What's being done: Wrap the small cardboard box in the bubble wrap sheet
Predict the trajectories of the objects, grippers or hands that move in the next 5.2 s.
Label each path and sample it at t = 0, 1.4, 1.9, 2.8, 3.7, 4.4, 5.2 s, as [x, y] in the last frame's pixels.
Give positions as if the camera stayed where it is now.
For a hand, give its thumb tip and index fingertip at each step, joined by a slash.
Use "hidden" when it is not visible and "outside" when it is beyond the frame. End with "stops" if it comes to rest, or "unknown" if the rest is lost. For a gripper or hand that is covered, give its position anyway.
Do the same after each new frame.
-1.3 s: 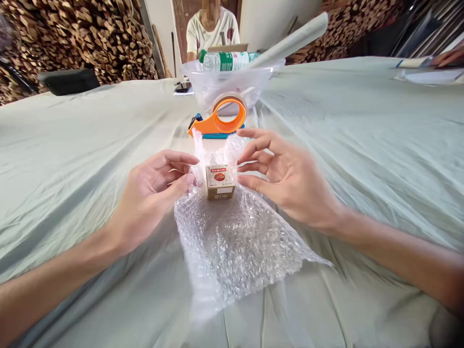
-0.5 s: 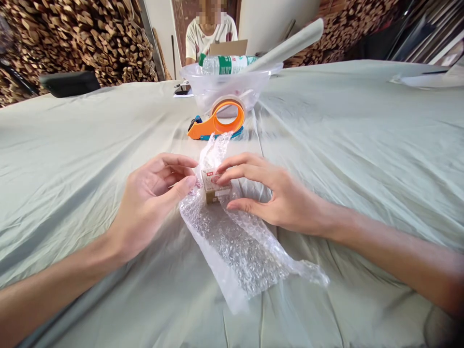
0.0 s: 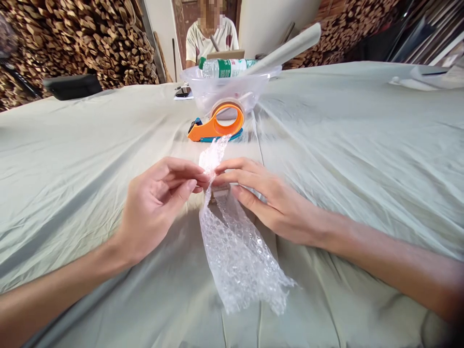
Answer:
clear bubble wrap sheet: [232, 232] [227, 237] [232, 241] [243, 241] [245, 211] [208, 189] [212, 192]
left hand: [197, 179]/[204, 175] [221, 188]/[212, 157] [221, 187]/[219, 173] [205, 205]/[216, 181] [229, 229]/[219, 200] [211, 195]/[208, 188] [208, 189]/[199, 181]
right hand: [232, 191]/[210, 190] [218, 194]/[212, 164] [217, 188]/[217, 168] [229, 196]/[217, 174] [220, 214]/[230, 202] [219, 221]/[229, 203] [230, 194]/[216, 198]

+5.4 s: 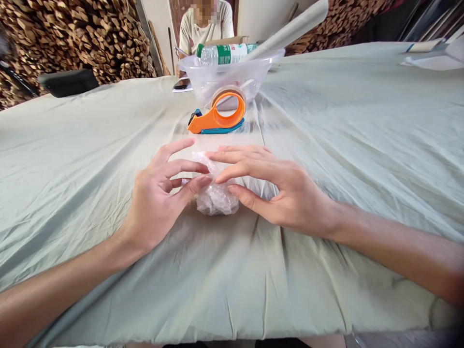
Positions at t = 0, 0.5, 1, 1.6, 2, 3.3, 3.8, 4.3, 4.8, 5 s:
clear bubble wrap sheet: [215, 189] [215, 189] [216, 188] [222, 193] [219, 193] [223, 192] [219, 193] [212, 203] stops
strip of clear tape: hidden hidden hidden hidden hidden hidden [224, 168] [213, 181] [212, 177] [212, 175]
left hand: [212, 177]/[210, 174] [220, 196]/[214, 167] [217, 204]/[221, 167] [220, 208]/[239, 180] [228, 204]/[223, 191] [224, 201]/[226, 182] [223, 192]/[208, 156] [225, 195]/[208, 153] [207, 186]/[209, 148] [207, 188]/[214, 155]
right hand: [231, 185]/[217, 186] [227, 185]/[210, 168] [226, 195]/[212, 172] [227, 207]/[208, 158] [260, 167]/[229, 132] unknown

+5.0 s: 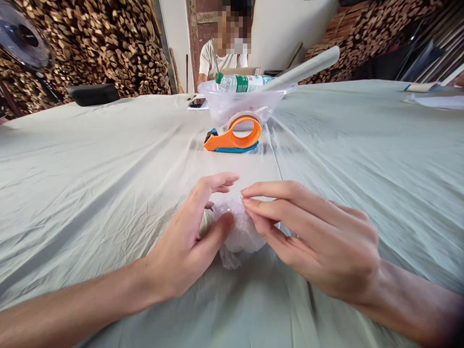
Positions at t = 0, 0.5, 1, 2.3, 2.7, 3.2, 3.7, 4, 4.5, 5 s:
clear bubble wrap sheet: [238, 232] [246, 231] [247, 232] [246, 233] [245, 232] [244, 234] [248, 231] stops
strip of clear tape: [237, 201] [244, 198] [245, 184] [238, 205] [236, 206] [241, 208] hidden hidden hidden hidden
left hand: [229, 212]/[239, 181] [235, 217]/[236, 185] [232, 209]/[230, 179] [233, 210]/[241, 211] [237, 212]/[246, 215] [233, 208]/[243, 214] [247, 220]/[246, 216] [243, 217]/[246, 187] [238, 220]/[224, 184] [236, 226]/[232, 186]
right hand: [257, 205]/[247, 210] [264, 200]/[259, 202] [260, 183]/[257, 188] [258, 207]/[245, 211] [263, 214]/[248, 217] [270, 242]/[259, 240] [264, 221]/[252, 231] [253, 226]/[249, 225] [251, 232]/[236, 205] [256, 229]/[242, 224]

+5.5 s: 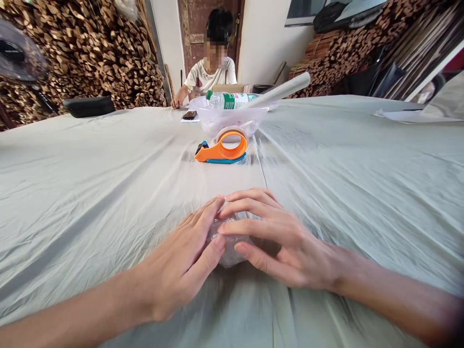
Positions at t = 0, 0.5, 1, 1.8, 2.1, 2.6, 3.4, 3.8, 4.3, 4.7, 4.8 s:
clear bubble wrap sheet: [228, 240] [226, 237] [224, 237] [228, 235] [222, 221] [223, 223] [228, 230] [228, 230] [220, 221] [215, 215] [215, 215]
strip of clear tape: hidden hidden hidden hidden hidden [236, 212] [240, 214] [239, 215] [241, 215] [244, 219] [247, 220]
left hand: [223, 234]/[222, 198] [219, 238]/[218, 192] [220, 238]/[224, 194] [226, 245]/[217, 191] [201, 227]/[232, 203] [204, 229]/[233, 215] [213, 237]/[238, 219] [218, 238]/[232, 217] [217, 231]/[223, 206] [213, 224]/[214, 210] [216, 224]/[215, 211]
right hand: [239, 245]/[223, 237] [240, 245]/[219, 232] [236, 239]/[221, 230] [242, 225]/[227, 195] [240, 225]/[227, 205] [242, 213]/[240, 215] [247, 208]/[244, 217] [246, 207]/[245, 217] [251, 206]/[250, 215] [260, 212]/[257, 219] [263, 214]/[260, 222]

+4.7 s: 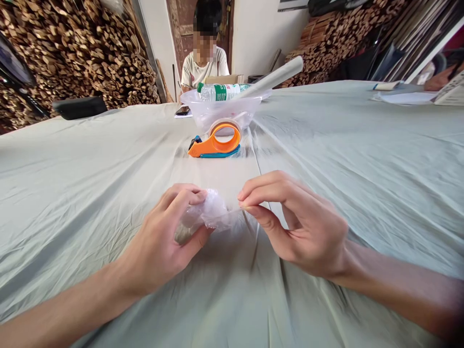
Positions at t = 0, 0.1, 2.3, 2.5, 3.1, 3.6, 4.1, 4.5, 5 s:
small cardboard box with red label: hidden hidden hidden hidden hidden [206, 186] [206, 186] [206, 186] [219, 187]
clear bubble wrap sheet: [207, 210] [207, 210] [199, 219] [171, 241] [172, 235] [175, 219] [207, 217] [212, 226] [223, 232]
left hand: [205, 219]/[205, 204] [208, 219]/[206, 205] [205, 213]/[203, 185] [185, 209]/[198, 197] unknown

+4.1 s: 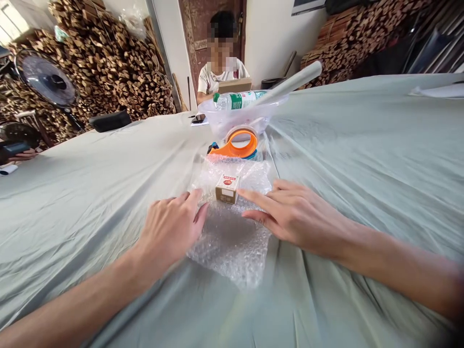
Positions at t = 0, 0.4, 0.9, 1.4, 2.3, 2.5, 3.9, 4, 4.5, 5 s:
small cardboard box with red label: [227, 189] [227, 189] [240, 191] [268, 168] [287, 169] [287, 169] [239, 200] [244, 199] stops
clear bubble wrap sheet: [232, 217] [237, 226] [247, 233] [248, 235] [248, 235] [248, 235] [248, 235] [248, 235] [248, 235] [272, 241]
left hand: [202, 202]/[201, 198] [206, 210]/[218, 190] [236, 240]/[226, 191] [232, 223]/[226, 195] [222, 225]/[229, 198] [221, 213]/[225, 195] [224, 226]/[219, 185] [224, 225]/[219, 185] [217, 208]/[214, 178] [206, 205]/[216, 182]
right hand: [245, 211]/[240, 190] [245, 214]/[230, 185] [245, 202]/[238, 171] [273, 168]/[270, 152] [259, 187]/[246, 171] [253, 207]/[238, 189] [260, 189]/[247, 175] [260, 192]/[246, 174] [256, 194]/[244, 178] [268, 176]/[257, 164]

